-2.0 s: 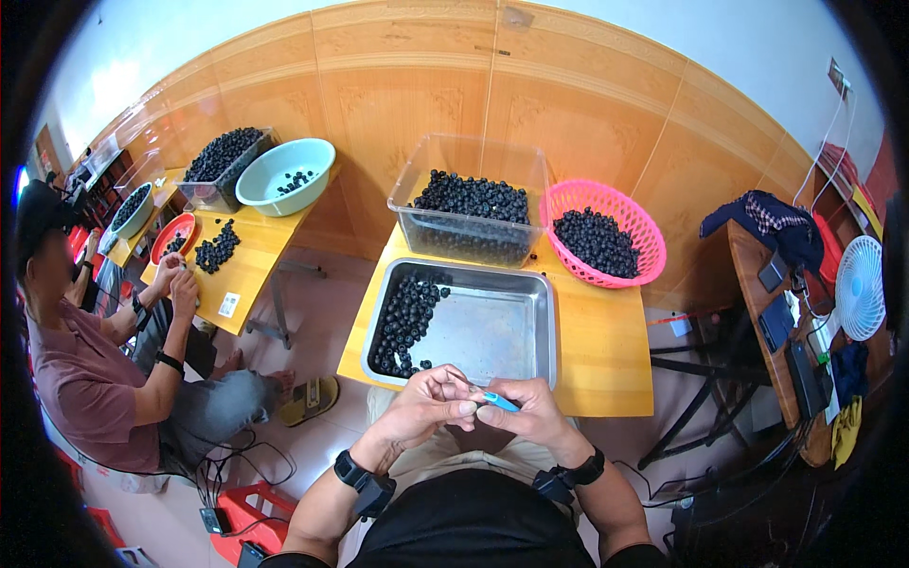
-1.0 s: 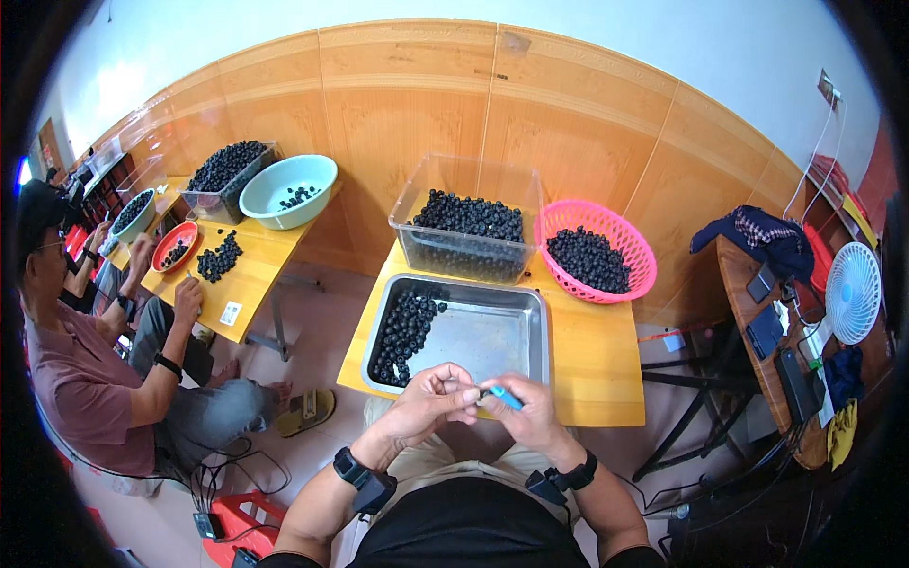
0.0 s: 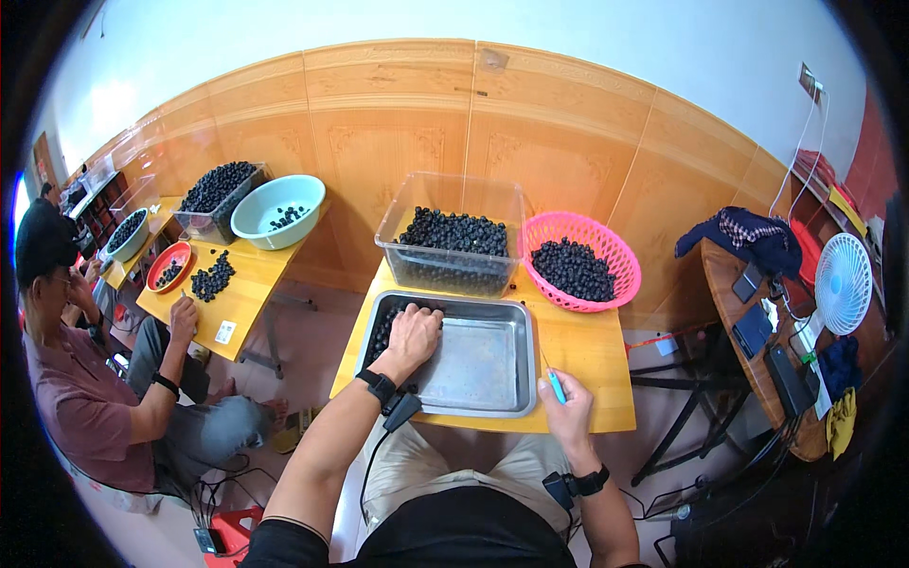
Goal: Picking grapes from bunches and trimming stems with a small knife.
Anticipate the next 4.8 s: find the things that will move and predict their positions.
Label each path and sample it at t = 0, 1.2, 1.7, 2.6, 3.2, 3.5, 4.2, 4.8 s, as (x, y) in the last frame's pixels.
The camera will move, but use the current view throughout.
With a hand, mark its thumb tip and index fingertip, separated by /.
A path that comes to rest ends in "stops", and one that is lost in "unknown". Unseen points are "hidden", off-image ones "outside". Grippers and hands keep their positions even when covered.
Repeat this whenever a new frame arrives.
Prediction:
small knife with blue handle: (551, 373) (531, 391) (481, 377) (466, 404) (460, 403) (473, 392) (458, 416) (457, 417)
dark grape: hidden (455, 352) (461, 382) (451, 402) (456, 408) (458, 416) (449, 408) (446, 408)
left hand: (437, 329)/(434, 323) (451, 358)/(453, 353) (451, 381)/(456, 375) (438, 395)/(443, 388) (444, 408)/(446, 401) (448, 416)/(445, 409) (437, 412)/(436, 406) (437, 415)/(428, 407)
right hand: (542, 382)/(547, 372) (516, 398)/(518, 393) (468, 388)/(471, 374) (466, 413)/(471, 393) (457, 415)/(457, 391) (464, 408)/(456, 408) (459, 427)/(462, 407) (457, 430)/(461, 407)

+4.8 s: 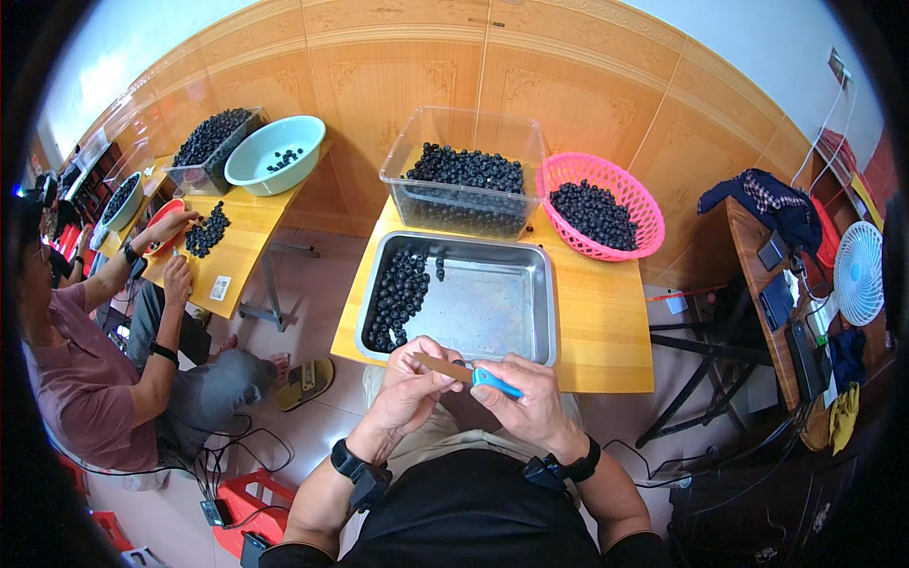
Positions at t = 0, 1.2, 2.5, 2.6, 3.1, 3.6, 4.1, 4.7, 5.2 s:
small knife with blue handle: (473, 376) (541, 291) (540, 333) (530, 333) (488, 348) (480, 363) (480, 373) (475, 380) (478, 383)
dark grape: hidden hidden (465, 297) (470, 308) (472, 337) (468, 353) (462, 358) (460, 365) (469, 389)
left hand: (450, 374)/(441, 364) (459, 364)/(454, 364) (463, 300)/(465, 293) (461, 307)/(466, 301) (459, 332)/(470, 325) (452, 353)/(460, 350) (444, 361)/(456, 351) (444, 369)/(456, 360) (462, 382)/(468, 374)
right hand: (473, 391)/(477, 365) (532, 306)/(543, 284) (535, 344)/(542, 328) (524, 344)/(531, 328) (493, 362)/(497, 340) (487, 372)/(492, 347) (485, 386)/(488, 357) (481, 392)/(487, 361) (474, 400)/(473, 368)

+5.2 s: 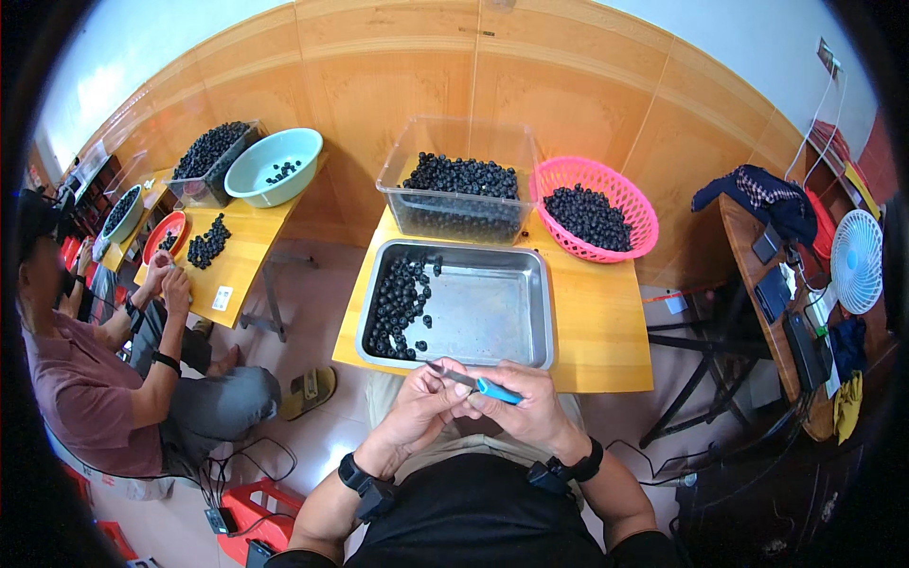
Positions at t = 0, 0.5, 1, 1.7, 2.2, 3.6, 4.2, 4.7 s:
small knife with blue handle: (476, 383) (556, 266) (574, 284) (536, 340) (501, 351) (474, 365) (485, 356) (595, 229)
dark grape: hidden hidden hidden (445, 326) (459, 332) (460, 368) hidden hidden
left hand: (460, 384)/(466, 376) (449, 365)/(444, 363) (426, 332)/(424, 318) (442, 328)/(443, 323) (448, 335)/(453, 326) (443, 362)/(451, 355) (462, 367)/(467, 362) (443, 313)/(434, 306)
right hand: (472, 400)/(470, 370) (549, 275)/(559, 262) (566, 295)/(571, 285) (527, 348)/(528, 340) (497, 361)/(499, 351) (477, 380)/(479, 353) (485, 365)/(489, 342) (589, 236)/(599, 225)

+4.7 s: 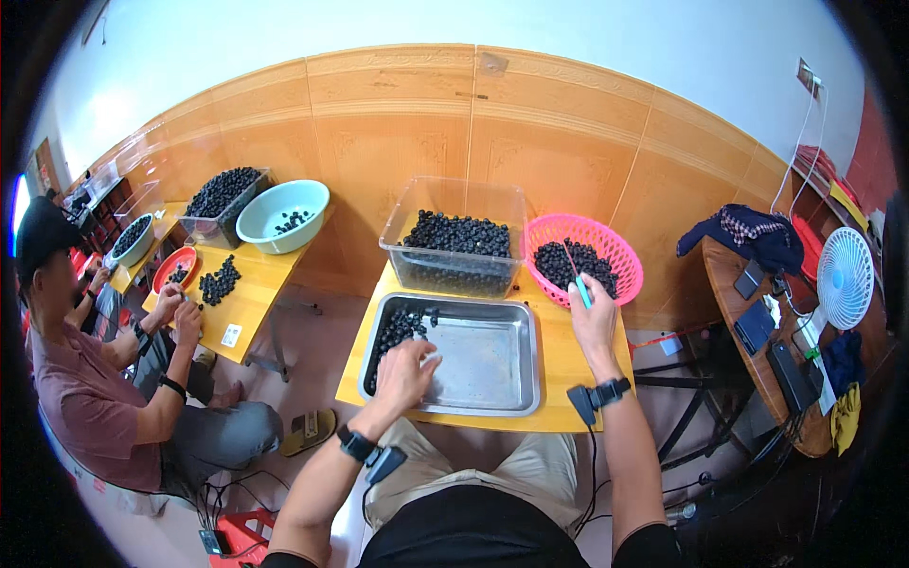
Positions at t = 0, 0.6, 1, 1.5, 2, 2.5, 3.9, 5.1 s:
small knife with blue handle: (578, 280) (565, 389) (518, 373) (482, 379) (468, 395) (462, 406) (470, 404) (520, 342)
dark grape: hidden hidden (467, 349) (468, 379) (456, 387) (449, 396) (441, 407) hidden
left hand: (438, 359)/(430, 353) (438, 329)/(435, 326) (463, 353)/(465, 348) (457, 378)/(468, 375) (444, 385)/(457, 379) (438, 396)/(447, 389) (429, 404)/(439, 401) (444, 409)/(444, 411)
right hand: (572, 287)/(582, 276) (556, 395)/(563, 382) (506, 384)/(512, 371) (472, 389)/(474, 374) (471, 406)/(475, 387) (466, 416)/(471, 395) (470, 417)/(475, 395) (512, 353)/(520, 337)

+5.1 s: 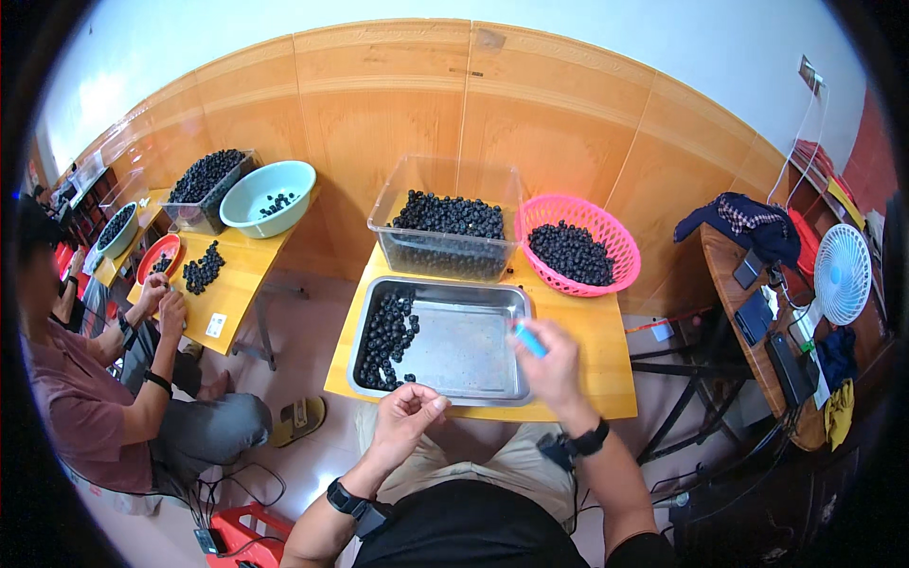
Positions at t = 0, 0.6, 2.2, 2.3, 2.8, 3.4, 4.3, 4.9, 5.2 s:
small knife with blue handle: (520, 329) (564, 315) (484, 387) (476, 390) (469, 396) (485, 385) (464, 415) (564, 287) (554, 341)
dark grape: hidden hidden (440, 368) (441, 375) (442, 385) (439, 394) (455, 421) hidden hidden
left hand: (440, 400)/(440, 402) (405, 367)/(399, 360) (429, 368)/(438, 360) (432, 373)/(441, 364) (429, 382)/(440, 374) (430, 396)/(436, 391) (456, 418)/(456, 410) (399, 370)/(393, 361) (403, 377)/(400, 366)
right hand: (511, 340)/(519, 324) (556, 324)/(560, 318) (481, 399)/(485, 385) (478, 400)/(479, 387) (472, 407)/(474, 391) (488, 394)/(488, 381) (459, 427)/(462, 407) (560, 293)/(569, 284) (546, 347)/(553, 336)

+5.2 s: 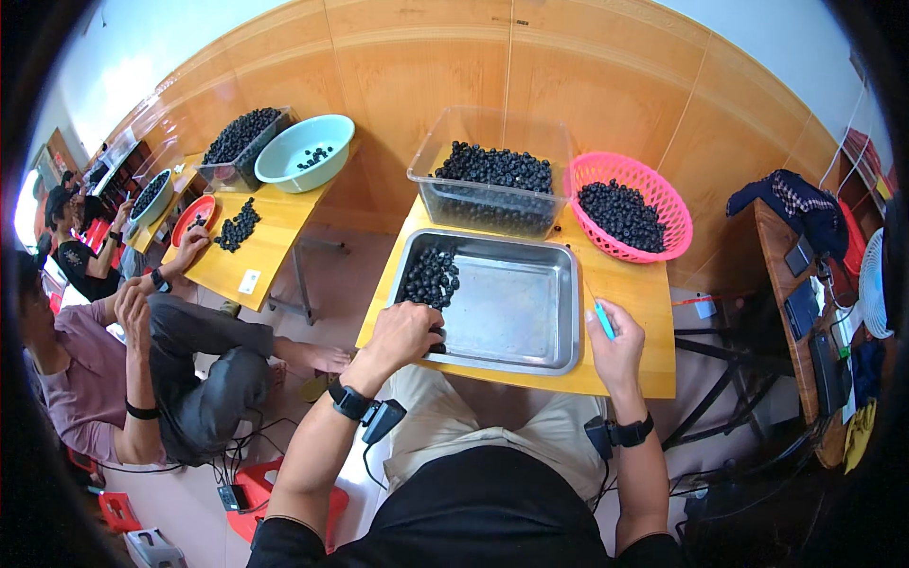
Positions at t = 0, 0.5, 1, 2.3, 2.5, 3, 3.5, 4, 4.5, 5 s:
small knife with blue handle: (598, 308) (552, 339) (505, 348) (497, 365) (496, 366) (494, 367) (490, 372) stops
dark grape: hidden (462, 328) (492, 351) (482, 358) (478, 357) (472, 362) (471, 359) (469, 363) (481, 381) (489, 392)
left hand: (437, 337)/(435, 325) (459, 336)/(459, 324) (481, 352)/(497, 348) (469, 353)/(479, 349) (464, 355)/(474, 355) (457, 358)/(466, 354) (456, 361)/(466, 354) (454, 363)/(464, 361) (471, 377)/(474, 372) (479, 383)/(469, 376)
right hand: (589, 314)/(597, 302) (541, 348)/(545, 334) (494, 356)/(496, 343) (501, 376)/(505, 354) (502, 374)/(506, 354) (502, 379)/(499, 357) (494, 385)/(498, 360) (493, 384)/(497, 358) (482, 391)/(482, 370) (485, 400)/(482, 394)

